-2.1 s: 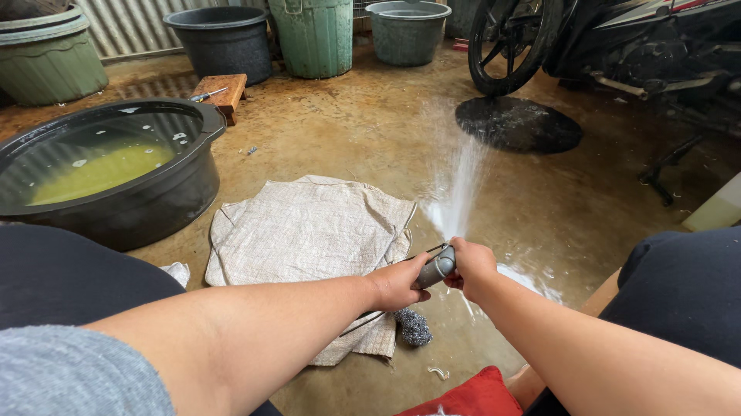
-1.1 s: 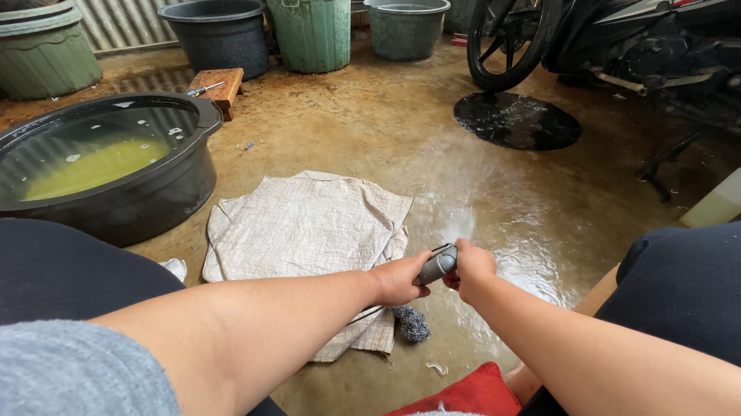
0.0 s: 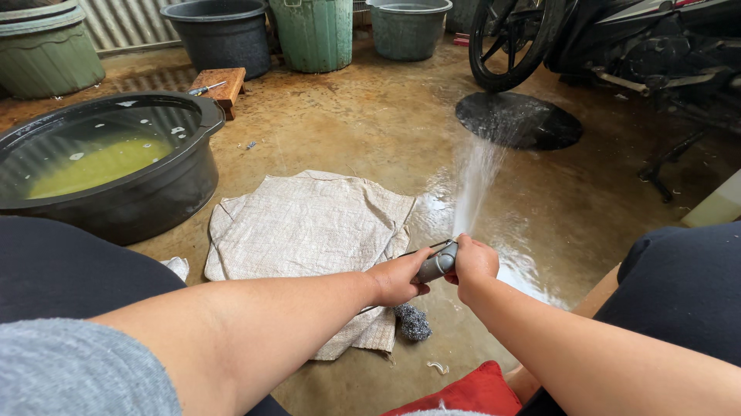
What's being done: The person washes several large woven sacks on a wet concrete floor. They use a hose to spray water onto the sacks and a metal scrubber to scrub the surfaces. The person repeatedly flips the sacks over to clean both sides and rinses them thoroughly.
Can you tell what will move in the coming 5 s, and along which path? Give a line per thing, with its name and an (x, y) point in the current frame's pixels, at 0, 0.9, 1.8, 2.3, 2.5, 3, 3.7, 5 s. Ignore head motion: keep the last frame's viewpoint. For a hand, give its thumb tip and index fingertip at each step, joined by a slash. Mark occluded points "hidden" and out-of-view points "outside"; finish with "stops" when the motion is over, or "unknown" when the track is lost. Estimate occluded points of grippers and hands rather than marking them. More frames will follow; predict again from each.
green hose with grey nozzle: (437, 263) (400, 293) (345, 327) (367, 329) (364, 317) (382, 341) (390, 344) (382, 319)
plain white woven sack: (311, 238) (311, 238) (311, 238) (311, 238) (302, 258) (315, 255) (313, 254) (305, 265)
left hand: (427, 292)/(439, 259) (384, 310)/(380, 278) (249, 343)/(246, 336) (244, 316)/(247, 314) (245, 312)/(238, 315) (248, 280)/(241, 284) (254, 274)/(237, 275) (224, 300)/(196, 302)
right hand: (462, 236)/(456, 243) (384, 270)/(392, 283) (337, 305)/(336, 277) (358, 317)/(356, 296) (355, 305)/(353, 287) (376, 306)/(380, 298) (368, 307)/(379, 288) (350, 282)/(363, 266)

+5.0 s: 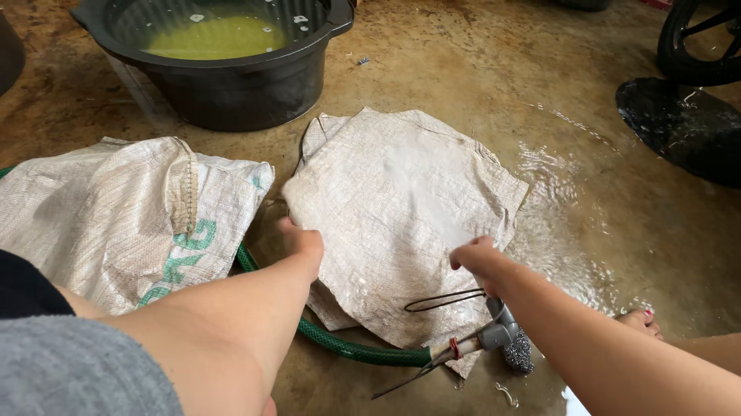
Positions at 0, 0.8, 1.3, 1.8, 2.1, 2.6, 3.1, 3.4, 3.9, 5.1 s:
green hose with grey nozzle: (497, 333) (473, 344) (457, 297) stops
steel wool scrubber: (518, 352) (518, 352) (504, 303) (359, 218) (332, 222) (331, 165) (346, 133) (268, 215) (327, 143) (333, 141)
left hand: (315, 237)/(287, 227) (421, 357)/(419, 307) (344, 261)/(343, 269) (338, 263)/(324, 229) (332, 255)/(318, 230) (330, 256)/(316, 231) (331, 256)/(318, 231) (331, 256)/(304, 233) (329, 258)/(315, 232) (335, 254)/(322, 228)
right hand: (456, 266)/(471, 250) (456, 276)/(449, 266) (499, 310)/(518, 310) (371, 251)/(361, 220) (355, 249)/(344, 238) (349, 187)/(344, 184) (358, 141)/(365, 140) (282, 234)/(277, 222) (345, 165)/(349, 153) (347, 151)/(354, 146)

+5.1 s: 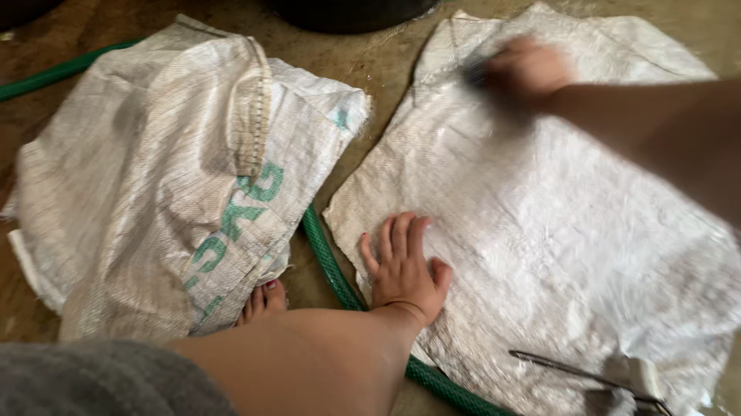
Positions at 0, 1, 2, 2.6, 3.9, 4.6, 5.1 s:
steel wool scrubber: (478, 76) outside (652, 258) (583, 163) (681, 181) (716, 262) (582, 254)
left hand: (434, 261)/(423, 218) (435, 267)/(424, 224) (438, 265)/(426, 222) (441, 267)/(431, 224) (438, 264)/(430, 226) (474, 248)/(448, 196) (481, 252)/(460, 204)
right hand: (485, 84)/(499, 74) outside (647, 269)/(658, 278) (569, 185)/(616, 154) (673, 179)/(674, 178) (709, 266)/(714, 247) (602, 283)/(586, 250)

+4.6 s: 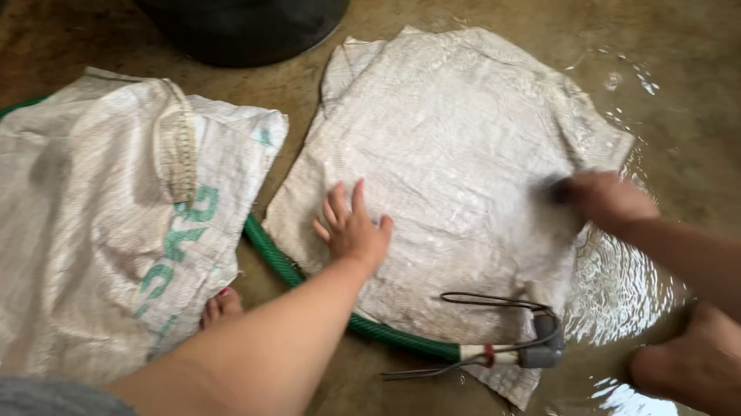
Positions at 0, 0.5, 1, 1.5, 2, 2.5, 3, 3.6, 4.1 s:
green hose with grey nozzle: (541, 350) (541, 350) (541, 350) (541, 350) (541, 350) (537, 360) outside outside outside
plain white woven sack: (446, 185) (446, 185) (446, 185) (446, 185) (446, 185) (437, 194) (435, 196) (509, 219) (541, 283)
steel wool scrubber: (553, 191) (473, 209) (503, 175) (505, 90) (536, 220) (653, 300) stops
left hand: (385, 220)/(357, 184) (391, 222)/(367, 188) (394, 225)/(373, 190) (392, 224)/(369, 188) (392, 233)/(369, 194) (305, 222)/(275, 189) (311, 212)/(290, 187) (453, 225)/(435, 203) (481, 213)/(472, 183)
right hand: (546, 194)/(551, 181) (489, 227)/(476, 206) (515, 188)/(524, 193) (503, 106)/(515, 88) (525, 257)/(541, 208) (546, 333)/(566, 337) (544, 340)/(555, 319) outside outside

